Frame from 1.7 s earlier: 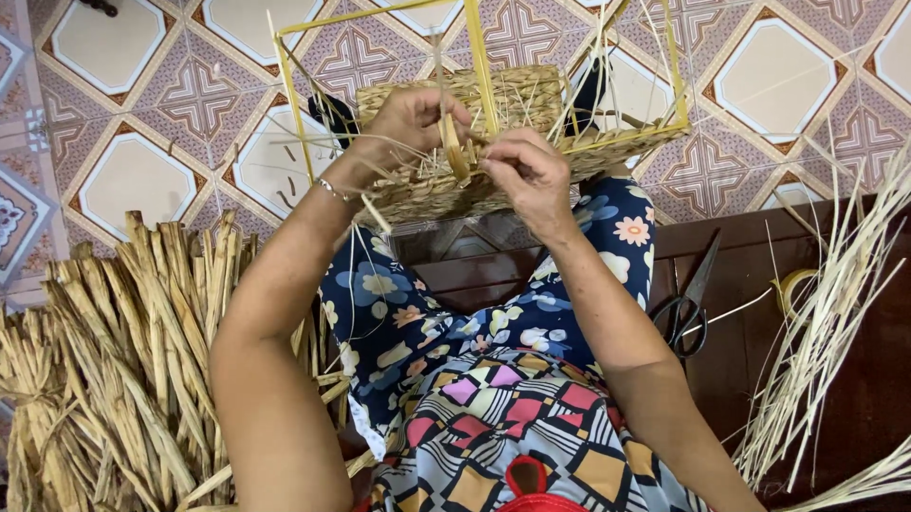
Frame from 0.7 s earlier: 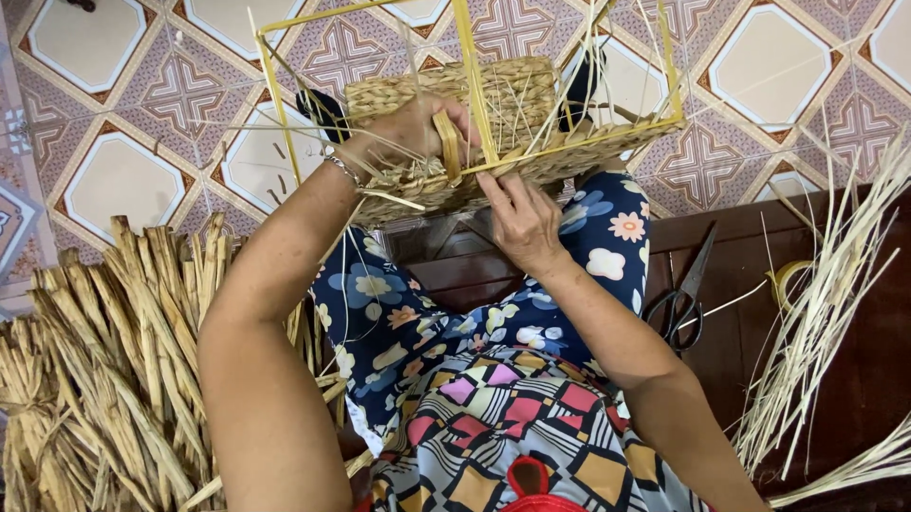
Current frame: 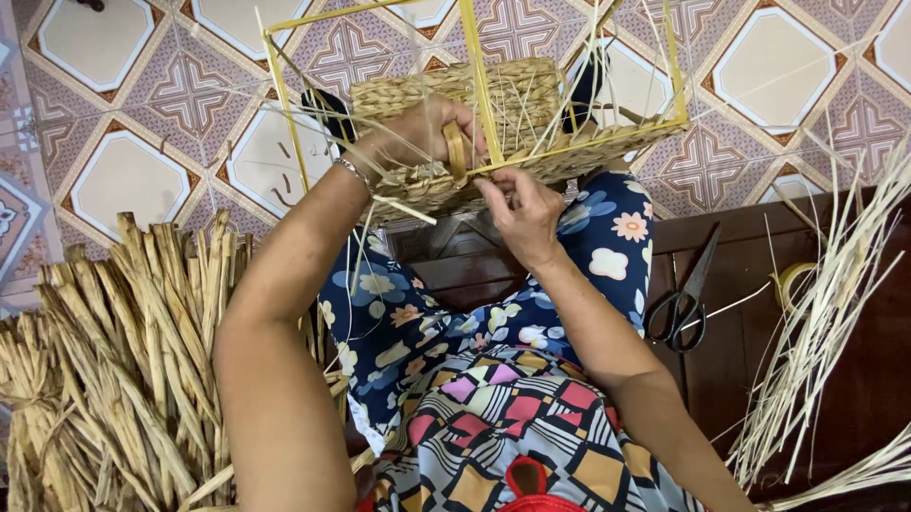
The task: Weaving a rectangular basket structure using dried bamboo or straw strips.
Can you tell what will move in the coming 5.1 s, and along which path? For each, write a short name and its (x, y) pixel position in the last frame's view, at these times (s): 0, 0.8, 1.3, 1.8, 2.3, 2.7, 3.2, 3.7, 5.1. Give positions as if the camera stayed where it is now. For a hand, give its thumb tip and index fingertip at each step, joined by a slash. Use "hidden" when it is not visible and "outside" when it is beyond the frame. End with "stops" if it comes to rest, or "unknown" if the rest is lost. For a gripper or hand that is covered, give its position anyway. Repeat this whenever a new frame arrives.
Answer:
short flat dried straw strip: (455, 149) (503, 182) (479, 188) (482, 138) (470, 144) (464, 150) (465, 152) (475, 161) (515, 150)
left hand: (456, 156)/(477, 151) (475, 161)/(472, 165) (467, 156)/(464, 159) (470, 142)/(471, 134) (451, 120)/(474, 117) (472, 152)/(474, 139) (461, 161)/(480, 151) (463, 158)/(476, 139) (483, 139)/(489, 129)
right hand: (481, 182)/(497, 176) (523, 190)/(528, 176) (484, 204)/(498, 211) (485, 162)/(484, 156) (490, 139)/(488, 150) (493, 191)/(491, 174) (486, 188)/(487, 175) (502, 184)/(510, 190) (528, 141)/(505, 141)

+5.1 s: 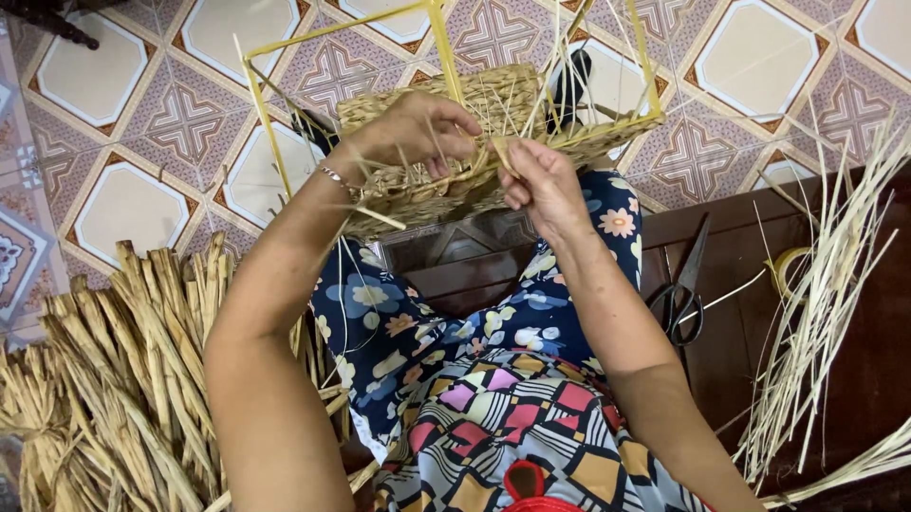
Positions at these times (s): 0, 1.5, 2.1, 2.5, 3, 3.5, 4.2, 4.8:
short flat dried straw strip: (501, 154) (481, 163) (480, 164) (497, 184) (512, 171) (506, 168) hidden hidden
left hand: (470, 145)/(476, 134) (471, 148)/(486, 146) (480, 160)/(489, 153) (473, 194)/(483, 159) (475, 178)/(475, 175) (490, 139)/(490, 142) (492, 141)/(493, 139) (493, 156)/(493, 156)
right hand: (514, 144)/(491, 145) (503, 197)/(492, 170) (486, 181)/(492, 176) (510, 192)/(515, 197) (544, 169)/(547, 173) (529, 164)/(526, 161) (520, 189)/(514, 164) (521, 189)/(514, 162)

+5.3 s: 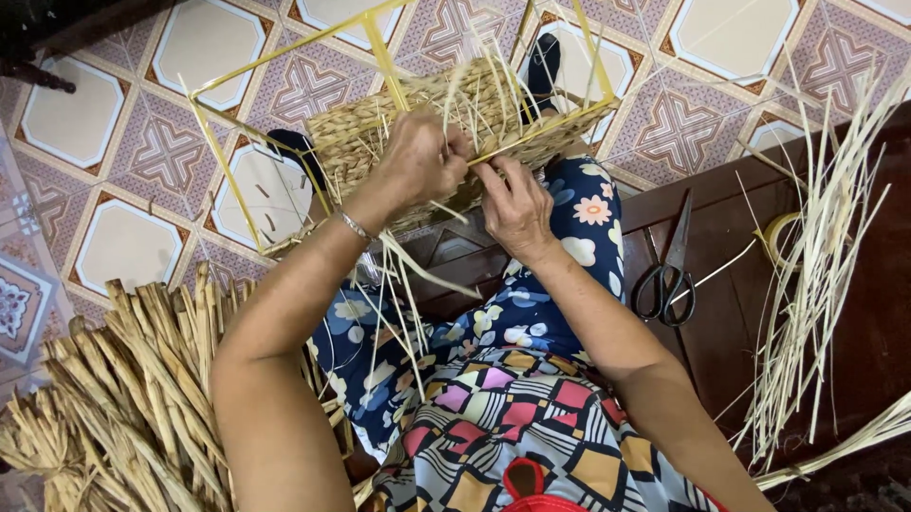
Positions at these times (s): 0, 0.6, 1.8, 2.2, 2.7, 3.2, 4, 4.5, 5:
woven straw basket with yellow frame: (407, 128) (415, 128) (415, 140) (436, 137) (418, 143) (437, 122) (427, 154) (408, 157) (390, 163)
left hand: (445, 155)/(457, 160) (477, 155)/(481, 148) (273, 189)/(279, 141) (306, 209)/(324, 168) (326, 171)/(317, 145) (314, 224)/(261, 213) (418, 204)/(395, 200) (420, 168)/(392, 117) (219, 221)/(213, 221)
right hand: (495, 185)/(478, 160) (488, 177)/(495, 167) (470, 157)/(473, 138) (498, 123)/(502, 135) (443, 200)/(424, 203) (419, 186)/(393, 154) (431, 186)/(402, 161) (405, 188)/(373, 146) (400, 189)/(374, 177)

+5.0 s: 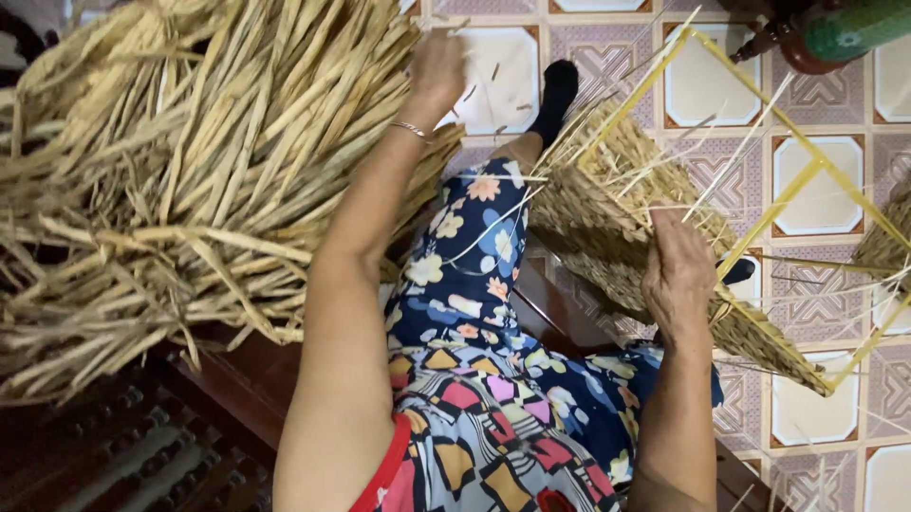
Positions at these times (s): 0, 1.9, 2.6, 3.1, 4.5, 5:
woven straw basket with yellow frame: (705, 228) (906, 303) stops
long flat dried straw strip: hidden outside (821, 314) (741, 317) (756, 322) (728, 326)
black scissors: (718, 474) (718, 474) (718, 437) (666, 450) (790, 419) (825, 461)
left hand: (462, 62)/(457, 55) (704, 287)/(690, 294) (777, 276)/(802, 279) (734, 302)/(737, 306) (740, 313)/(736, 315) (721, 290)/(718, 295)

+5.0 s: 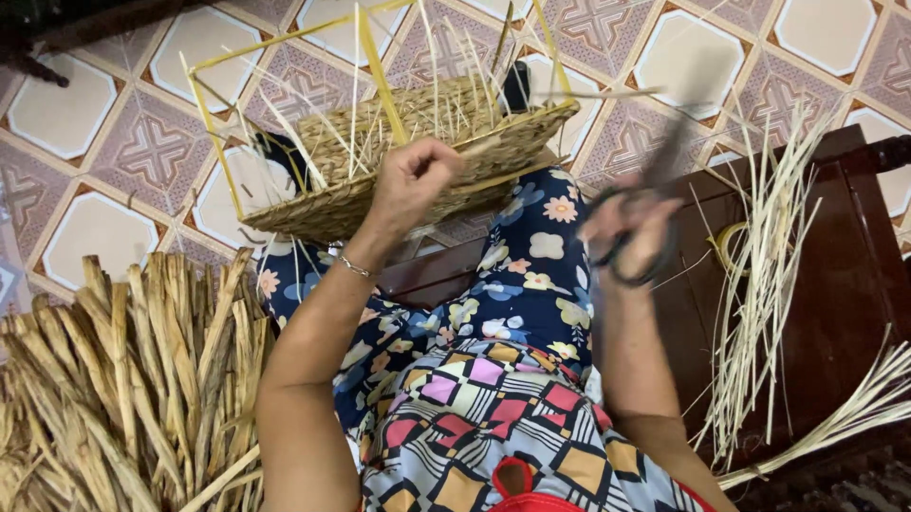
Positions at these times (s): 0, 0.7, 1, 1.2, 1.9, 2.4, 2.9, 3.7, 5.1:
woven straw basket with yellow frame: (399, 128) (399, 128) (399, 128) (399, 128) (374, 130) (368, 125) (373, 123) (381, 120) (366, 122)
long flat dried straw strip: (491, 178) (454, 217) (464, 252) (484, 264) (474, 263) (467, 258) (464, 256) (446, 248) (438, 247)
black scissors: (648, 185) (606, 232) (603, 232) (596, 239) stops
left hand: (452, 166)/(457, 169) (367, 195)/(373, 201) (395, 197)/(391, 189) (427, 201)/(424, 198) (400, 164)/(407, 156) (426, 173)/(417, 134) (424, 178)/(423, 152) (422, 152)/(422, 148) (419, 156)/(421, 150)
right hand: (655, 203)/(616, 200) (598, 252)/(624, 235) (590, 238)/(609, 219) (510, 207)/(502, 192) (453, 199)/(451, 192) (477, 182)/(469, 184) (472, 175)/(467, 178) (451, 168)/(447, 176) (432, 167)/(429, 173)

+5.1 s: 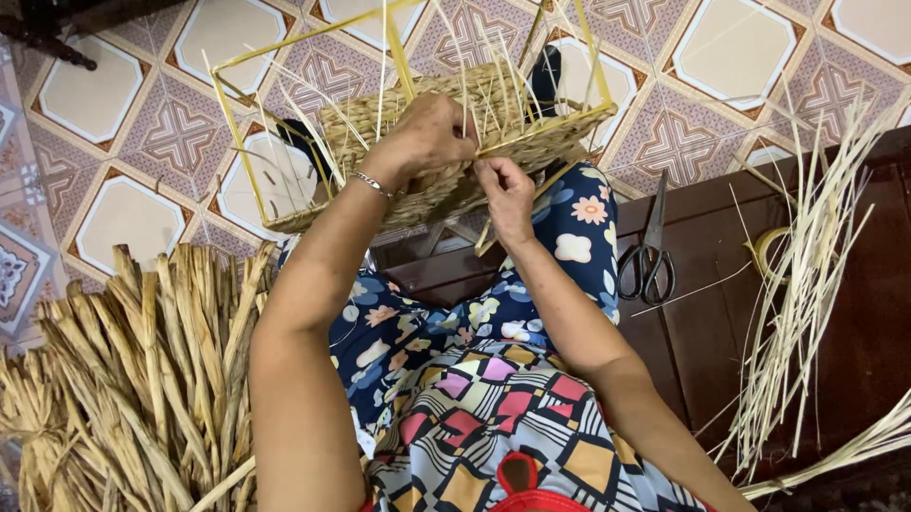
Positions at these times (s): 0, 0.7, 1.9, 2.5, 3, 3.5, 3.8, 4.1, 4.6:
left hand: (467, 154)/(470, 147) (471, 159)/(471, 153) (464, 156)/(473, 154) (460, 134)/(471, 137) (467, 150)/(473, 136) (472, 153)/(466, 121) (476, 157)/(478, 117) (486, 153)/(486, 147) (477, 152)/(475, 148)
right hand: (479, 165)/(476, 171) (478, 171)/(482, 168) (483, 167)/(494, 168) (483, 158)/(494, 169) (481, 161)/(499, 166) (486, 166)/(484, 129) (481, 166)/(481, 149) (482, 166)/(487, 154) (484, 164)/(489, 157)

